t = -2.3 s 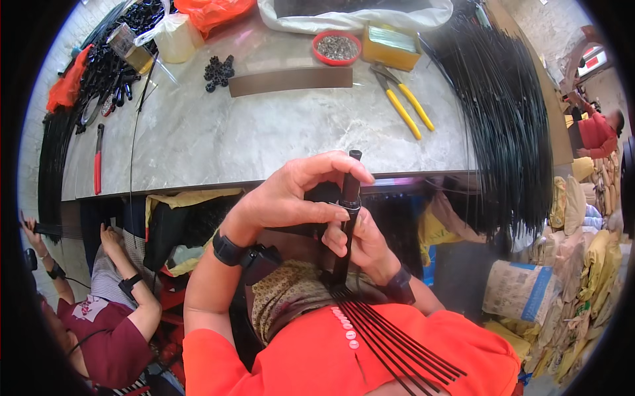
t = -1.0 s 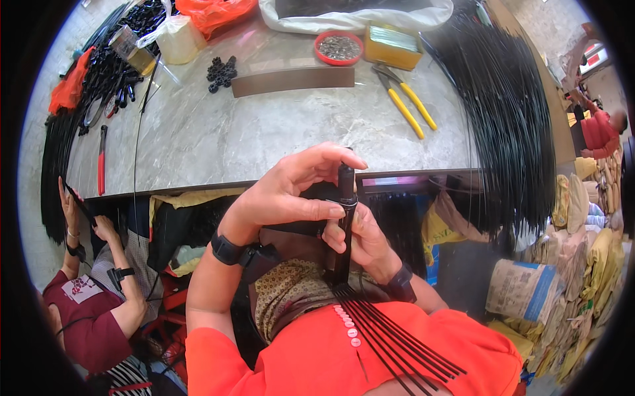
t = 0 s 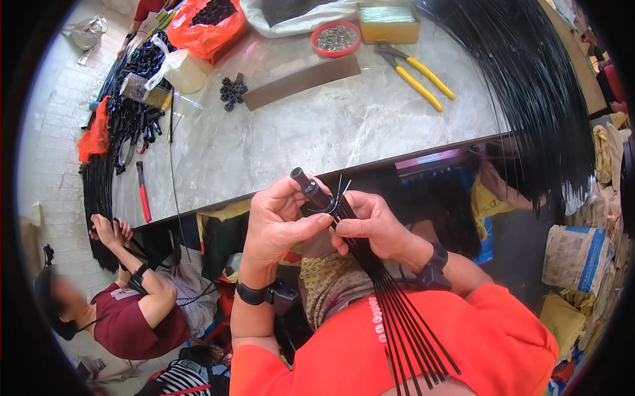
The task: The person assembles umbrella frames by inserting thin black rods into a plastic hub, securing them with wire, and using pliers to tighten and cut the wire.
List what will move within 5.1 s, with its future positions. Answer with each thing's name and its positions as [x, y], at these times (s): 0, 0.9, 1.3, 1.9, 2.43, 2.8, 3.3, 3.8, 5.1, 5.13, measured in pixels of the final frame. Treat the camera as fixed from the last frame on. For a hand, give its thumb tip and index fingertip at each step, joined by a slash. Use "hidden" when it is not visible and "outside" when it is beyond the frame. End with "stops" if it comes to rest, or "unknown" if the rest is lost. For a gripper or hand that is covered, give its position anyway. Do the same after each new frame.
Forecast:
black umbrella frame (ribs wired to hub): [367, 259] [372, 261] [371, 264] [370, 268] [369, 246] [354, 245] [341, 251] [304, 258] [282, 261] [281, 262]
left hand: [328, 221]/[323, 191] [325, 231]/[319, 200] [312, 242]/[314, 208] [324, 243]/[324, 218] [324, 257]/[316, 224] [365, 267]/[362, 259] [323, 264]/[327, 256] [303, 246]/[281, 228] [278, 251]/[263, 238] [276, 251]/[261, 237]
right hand: [336, 225]/[341, 219] [339, 218]/[344, 224] [338, 218]/[337, 233] [339, 225]/[340, 239] [353, 184]/[351, 202] [353, 172]/[352, 188] [339, 191]/[345, 203] [302, 234]/[317, 234] [292, 251]/[289, 246] [292, 251]/[288, 247]

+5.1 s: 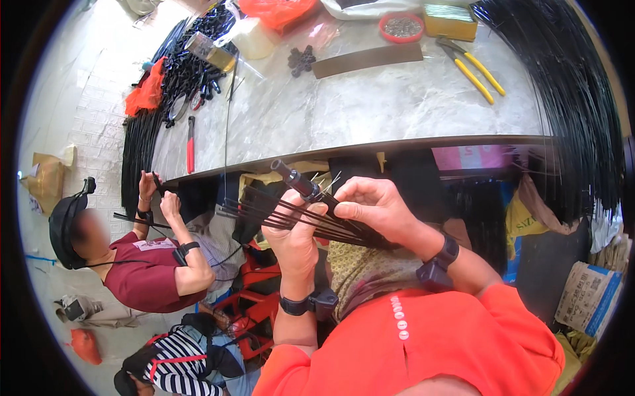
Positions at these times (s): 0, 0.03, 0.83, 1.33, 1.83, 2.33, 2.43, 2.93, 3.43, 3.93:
black umbrella frame (ribs wired to hub): [325, 218] [324, 218] [306, 220] [307, 220] [305, 219] [310, 221] [309, 222] [303, 218] [305, 218] [308, 217]
left hand: [324, 208]/[312, 191] [322, 207]/[311, 190] [305, 210]/[295, 200] [305, 212]/[298, 205] [304, 210]/[291, 199] [307, 209]/[297, 194] [308, 208]/[299, 193] [307, 207]/[297, 192] [305, 208]/[296, 191] [311, 207]/[305, 189]
right hand: [338, 208]/[336, 204] [338, 208]/[335, 204] [320, 211]/[326, 212] [318, 214]/[328, 214] [319, 211]/[324, 211] [323, 213]/[334, 213] [323, 214]/[334, 213] [321, 213]/[332, 212] [324, 213]/[332, 214] [326, 211]/[339, 210]

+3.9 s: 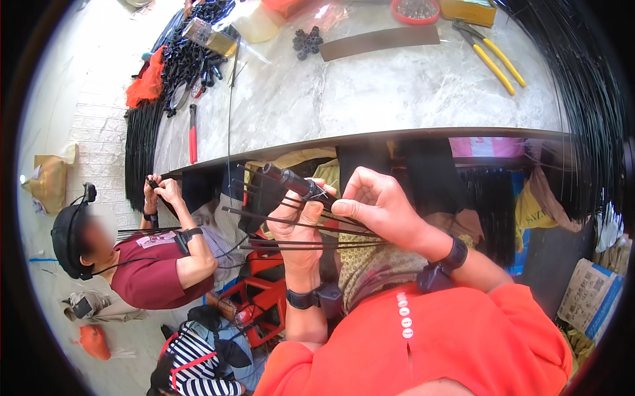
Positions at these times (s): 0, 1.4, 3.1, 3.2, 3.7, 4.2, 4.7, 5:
black umbrella frame (ribs wired to hub): [317, 212] [312, 214] [283, 221] [283, 221] [302, 215] [308, 218] [311, 217] [309, 213]
left hand: [320, 203]/[313, 182] [321, 215]/[310, 196] [300, 221]/[282, 206] [300, 219]/[282, 205] [323, 216]/[313, 199] [333, 217]/[318, 200] [335, 219]/[324, 198] [332, 212]/[318, 194]
right hand: [336, 206]/[350, 204] [334, 215]/[342, 205] [314, 222]/[315, 216] [314, 221]/[315, 215] [338, 218]/[337, 192] [337, 215]/[338, 197] [352, 200]/[351, 197] [344, 209]/[351, 205]

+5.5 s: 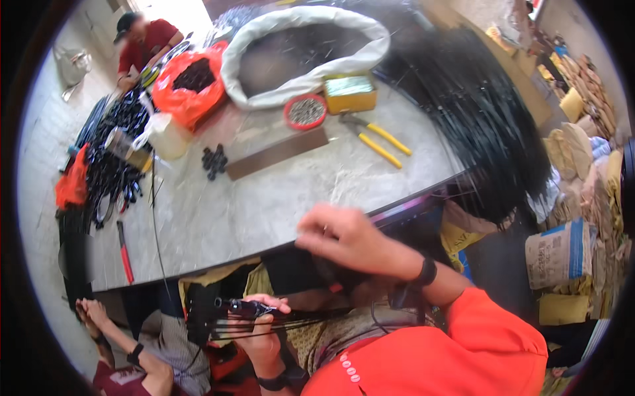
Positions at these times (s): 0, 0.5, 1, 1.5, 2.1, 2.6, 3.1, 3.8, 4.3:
black umbrella frame (ribs wired to hub): [260, 317] [283, 316] [267, 314] [271, 317] [269, 315] [272, 309] [289, 319] [278, 310] [274, 306]
yellow-handled pliers: [375, 139] [369, 132] [347, 272] [328, 299] [327, 291] [330, 282] [352, 305] [345, 300] [336, 295]
left hand: [270, 314]/[261, 302] [275, 314]/[266, 300] [277, 311]/[265, 299] [287, 314]/[273, 300] [286, 311]/[275, 298] [277, 308]/[261, 295] [309, 323]/[283, 311] [303, 313]/[276, 299] [294, 308]/[264, 297]
right hand: [306, 241]/[306, 227] [357, 141]/[376, 132] [357, 288]/[351, 275] [341, 312]/[327, 293] [336, 298]/[337, 276] [323, 301]/[305, 281] [364, 337]/[363, 311] [362, 336]/[366, 305] [351, 302]/[344, 279]

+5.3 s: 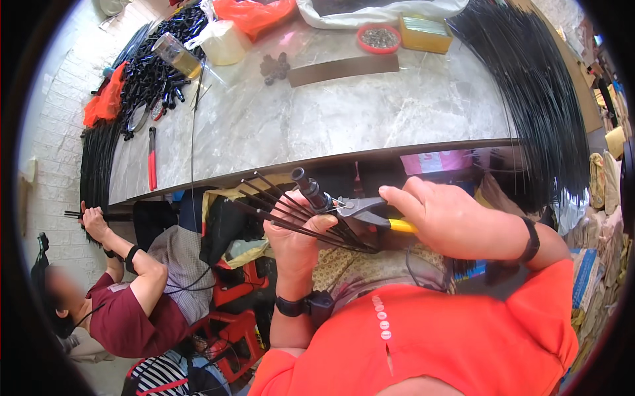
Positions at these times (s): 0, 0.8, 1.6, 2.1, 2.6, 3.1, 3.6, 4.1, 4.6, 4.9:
black umbrella frame (ribs wired to hub): [316, 214] [315, 210] [321, 208] [300, 212] [296, 210] [298, 204] [278, 220] [270, 221] stops
yellow-handled pliers: [387, 213] [393, 218] [403, 202] [370, 210] [360, 216] [359, 216] [350, 209] [332, 229] stops
left hand: [335, 217]/[315, 200] [334, 214]/[316, 198] [341, 212]/[325, 198] [313, 210]/[304, 200] [309, 209]/[295, 197] [311, 205]/[298, 195] [281, 219]/[267, 196] [281, 221]/[265, 200] [284, 222]/[271, 202] [286, 222]/[270, 202]
right hand: [412, 227]/[391, 193] [405, 234]/[396, 234] [416, 220]/[434, 211] [377, 226]/[382, 220] [362, 232]/[362, 222] [361, 232]/[366, 220] [351, 231]/[354, 211] [339, 246]/[334, 233] [340, 245]/[335, 232] [338, 245]/[340, 234]

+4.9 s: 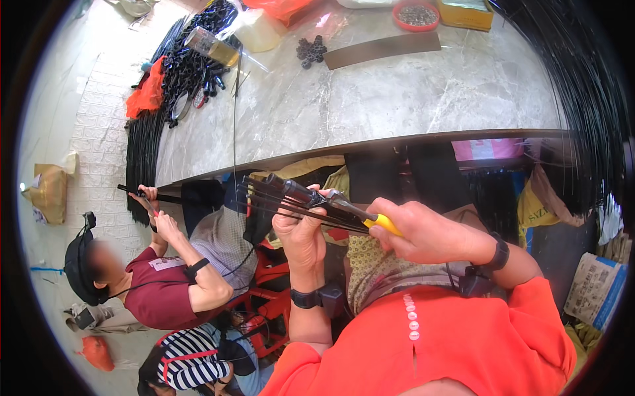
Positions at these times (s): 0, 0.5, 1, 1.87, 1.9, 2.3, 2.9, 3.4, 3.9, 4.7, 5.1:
black umbrella frame (ribs wired to hub): [310, 207] [313, 201] [316, 200] [331, 209] [331, 209] [327, 210] [330, 211] [330, 211] [326, 216] [317, 218] [316, 219]
yellow-handled pliers: [370, 219] [374, 215] [380, 212] [372, 178] [372, 178] [372, 181] [374, 175] [374, 171] [388, 177] [388, 191] [385, 195]
left hand: [322, 208]/[308, 187] [326, 203]/[313, 182] [334, 200]/[316, 181] [331, 222]/[321, 187] [335, 220]/[323, 188] [341, 213]/[324, 187] [342, 217]/[327, 190] [343, 216]/[324, 191] [336, 217]/[315, 195] [329, 226]/[316, 199] [329, 227]/[316, 199]
right hand: [374, 235]/[377, 223] [376, 231]/[380, 218] [380, 229]/[382, 216] [357, 215]/[364, 184] [358, 215]/[365, 183] [356, 218]/[366, 188] [356, 215]/[365, 189] [355, 215]/[366, 192] [363, 220]/[369, 192] [364, 235]/[362, 198] [362, 242]/[357, 200]

